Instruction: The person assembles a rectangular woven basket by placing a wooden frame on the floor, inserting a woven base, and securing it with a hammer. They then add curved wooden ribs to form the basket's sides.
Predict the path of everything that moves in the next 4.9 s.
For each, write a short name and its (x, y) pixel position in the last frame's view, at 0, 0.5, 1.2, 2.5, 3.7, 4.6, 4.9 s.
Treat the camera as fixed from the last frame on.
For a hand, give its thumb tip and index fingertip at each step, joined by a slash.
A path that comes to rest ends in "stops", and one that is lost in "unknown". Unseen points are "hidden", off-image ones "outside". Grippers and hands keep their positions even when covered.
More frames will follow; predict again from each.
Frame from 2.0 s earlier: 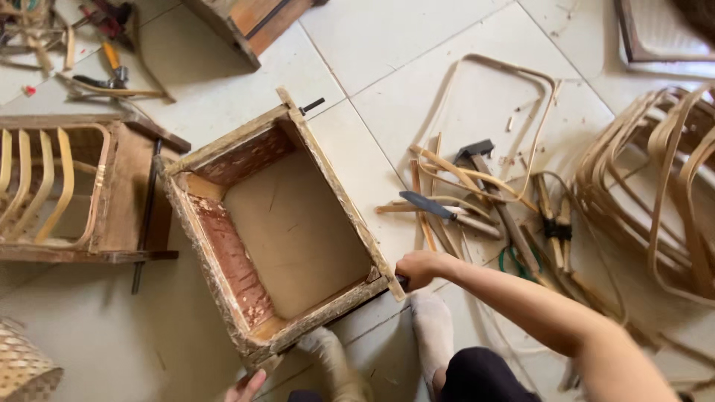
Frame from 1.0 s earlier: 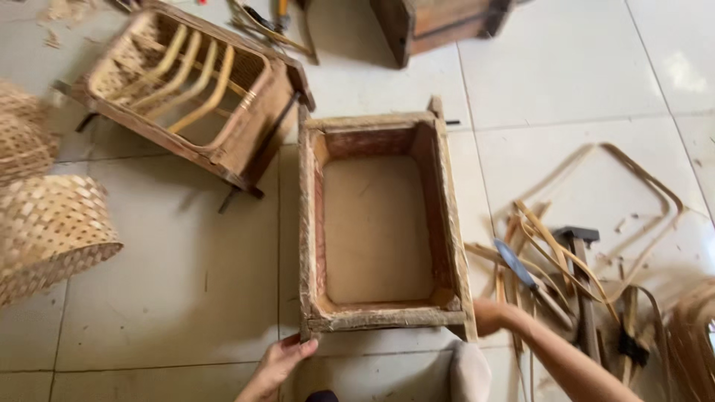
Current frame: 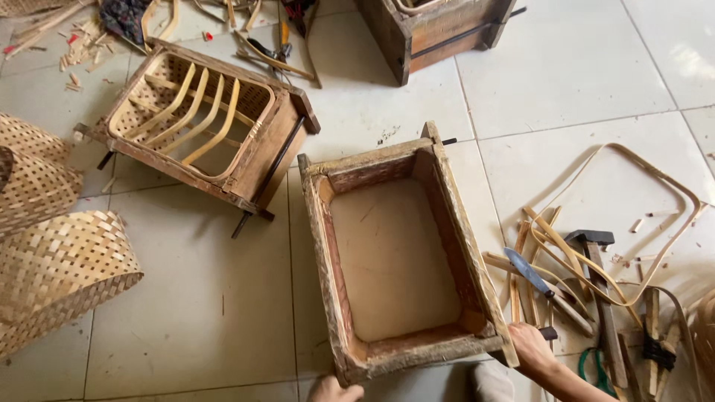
empty rectangular wooden mold: (400, 262) (410, 272) (402, 245) (395, 239) (402, 238) stops
dark metal socket wrench: (543, 334) (534, 351) (476, 148) (479, 162) (479, 167) (483, 164) (486, 171)
left hand: (356, 373)/(347, 373) (321, 323)/(312, 308) (319, 186)/(317, 195) (280, 179)/(273, 186) (330, 201)/(330, 212) (333, 197)/(328, 202) (335, 197)/(323, 195)
right hand: (500, 346)/(499, 338) (521, 365)/(522, 355) (455, 158)/(442, 143) (459, 171)/(449, 156) (457, 176)/(453, 169) (462, 166)/(454, 155) (456, 180)/(456, 175)

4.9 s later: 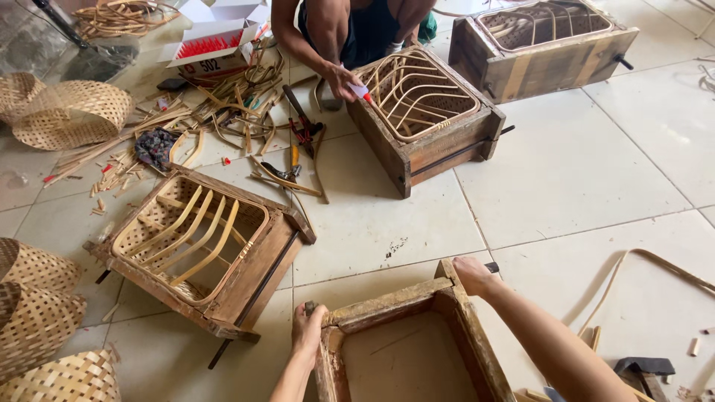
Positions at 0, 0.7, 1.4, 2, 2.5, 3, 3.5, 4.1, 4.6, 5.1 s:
empty rectangular wooden mold: (404, 357) (408, 369) (409, 397) (386, 389) outside outside stops
rounded rectangular rattan hoop: hidden hidden hidden hidden hidden hidden hidden outside (423, 374) (423, 394)
dark metal socket wrench: (486, 269) (498, 262) outside hidden hidden hidden hidden hidden hidden outside
left hand: (324, 307)/(313, 304) (322, 304)/(306, 297) (346, 313)/(323, 316) (268, 394)/(253, 398) outside outside outside outside outside outside
right hand: (455, 279)/(455, 274) (470, 267)/(471, 269) outside outside outside unknown

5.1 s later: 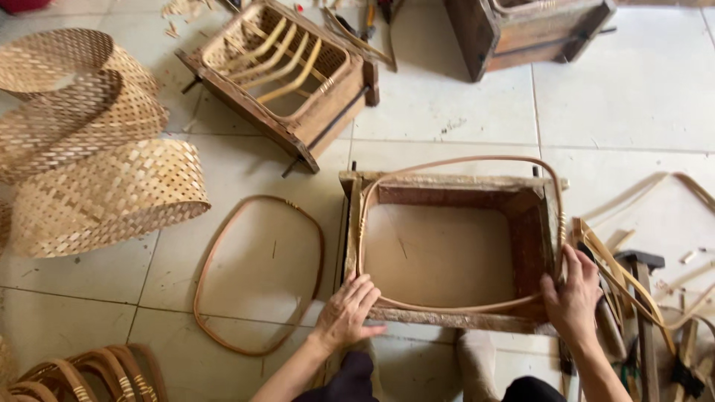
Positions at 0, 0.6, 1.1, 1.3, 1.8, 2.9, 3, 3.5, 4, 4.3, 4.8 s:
rounded rectangular rattan hoop: (460, 234) (456, 234) (450, 231) (452, 233) (453, 231) (455, 238) (454, 240) (455, 237) stops
left hand: (387, 325)/(374, 294) (397, 320)/(374, 298) (399, 316)/(373, 296) (400, 316)/(372, 295) (396, 316)/(372, 293) (360, 211)/(347, 210) (359, 209)/(347, 209) (361, 205)/(348, 210) (370, 201)/(358, 197) (445, 180)/(446, 176) (462, 199)/(449, 190)
right hand: (545, 279)/(568, 247) (549, 299)/(563, 253) (544, 289)/(554, 250) (536, 314)/(535, 276) (525, 318)/(517, 284) (466, 178)/(457, 169) (466, 180)/(457, 171) (465, 189)/(456, 180) (464, 188)/(456, 177) (461, 186)/(458, 169) (540, 200)/(527, 164)

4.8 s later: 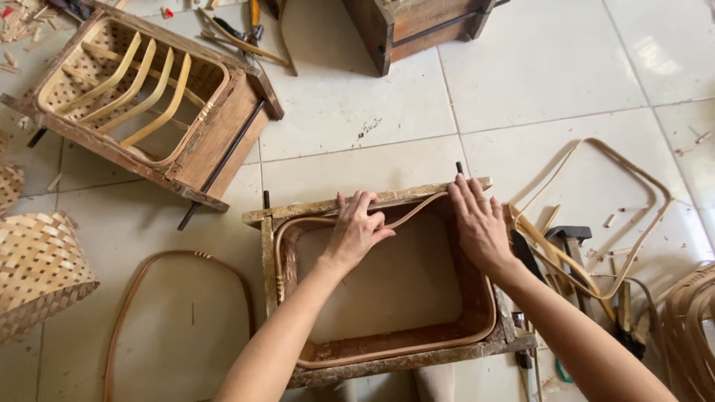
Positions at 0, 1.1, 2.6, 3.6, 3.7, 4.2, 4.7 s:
empty rectangular wooden mold: (385, 285) (385, 285) (385, 285) (385, 285) (385, 285) (398, 295) (403, 260)
rounded rectangular rattan hoop: (385, 281) (390, 281) (380, 277) (390, 285) (391, 283) (400, 295) (392, 273)
left hand: (393, 234)/(378, 227) (403, 233)/(388, 187) (384, 372)/(382, 315) (387, 215)/(389, 191) (350, 223)/(343, 191) (269, 296)/(270, 281) (255, 284)/(255, 264)
right hand: (472, 218)/(454, 182) (404, 379)/(394, 343) (417, 381)/(398, 337) (461, 223)/(469, 188) (483, 222)/(490, 196) (504, 272)/(503, 249) (535, 258)/(535, 239)

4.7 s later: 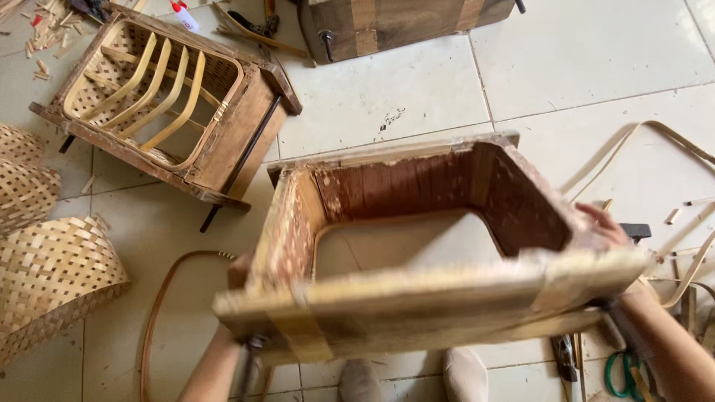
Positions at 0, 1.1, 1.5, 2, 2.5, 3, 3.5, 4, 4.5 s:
empty rectangular wooden mold: (419, 246) (400, 268) stops
rounded rectangular rattan hoop: (408, 259) (394, 263) stops
rounded rectangular rattan hoop: (212, 341) (212, 341) (219, 325) (172, 271) (473, 269) (464, 186) (429, 248) (410, 224) (398, 235)
left hand: (274, 272)/(274, 253) outside outside/(267, 390) outside/(234, 401) (357, 395)/(365, 383) (303, 321)/(273, 297) (336, 344)/(320, 311) (342, 353)/(321, 325) (341, 349)/(315, 323)
right hand: (565, 242)/(565, 222) (410, 320)/(401, 317) (424, 330)/(414, 329) (438, 321)/(424, 312) (530, 180)/(526, 136) (479, 319)/(469, 309) (449, 346)/(442, 333) (436, 308)/(427, 296) (472, 284)/(483, 256)

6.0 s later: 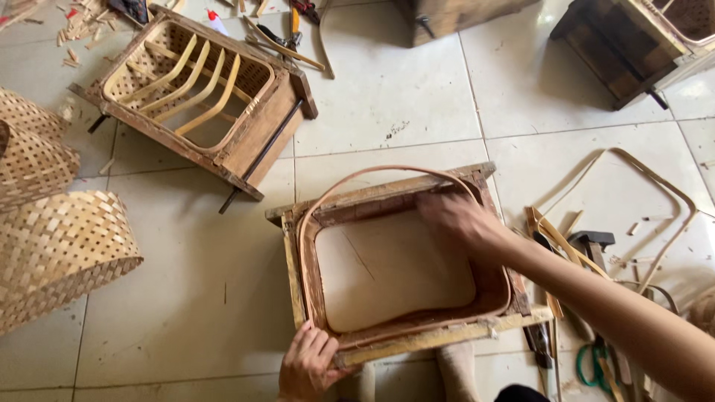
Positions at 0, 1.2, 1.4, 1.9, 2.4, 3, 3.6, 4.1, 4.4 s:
left hand: (359, 367)/(331, 342) (301, 247)/(283, 252) (304, 245)/(286, 253) (359, 209)/(357, 200) (378, 214)/(364, 211) (377, 214)/(365, 211) (375, 208)/(365, 195) (408, 202)/(380, 180) (403, 199)/(380, 182)
right hand: (450, 234)/(431, 215) (381, 212)/(369, 201) (380, 209)/(369, 200) (378, 212)/(371, 200) (484, 238)/(493, 199) (487, 241)/(490, 202) (480, 204)/(464, 162) (395, 328)/(400, 320) (391, 325)/(398, 318)

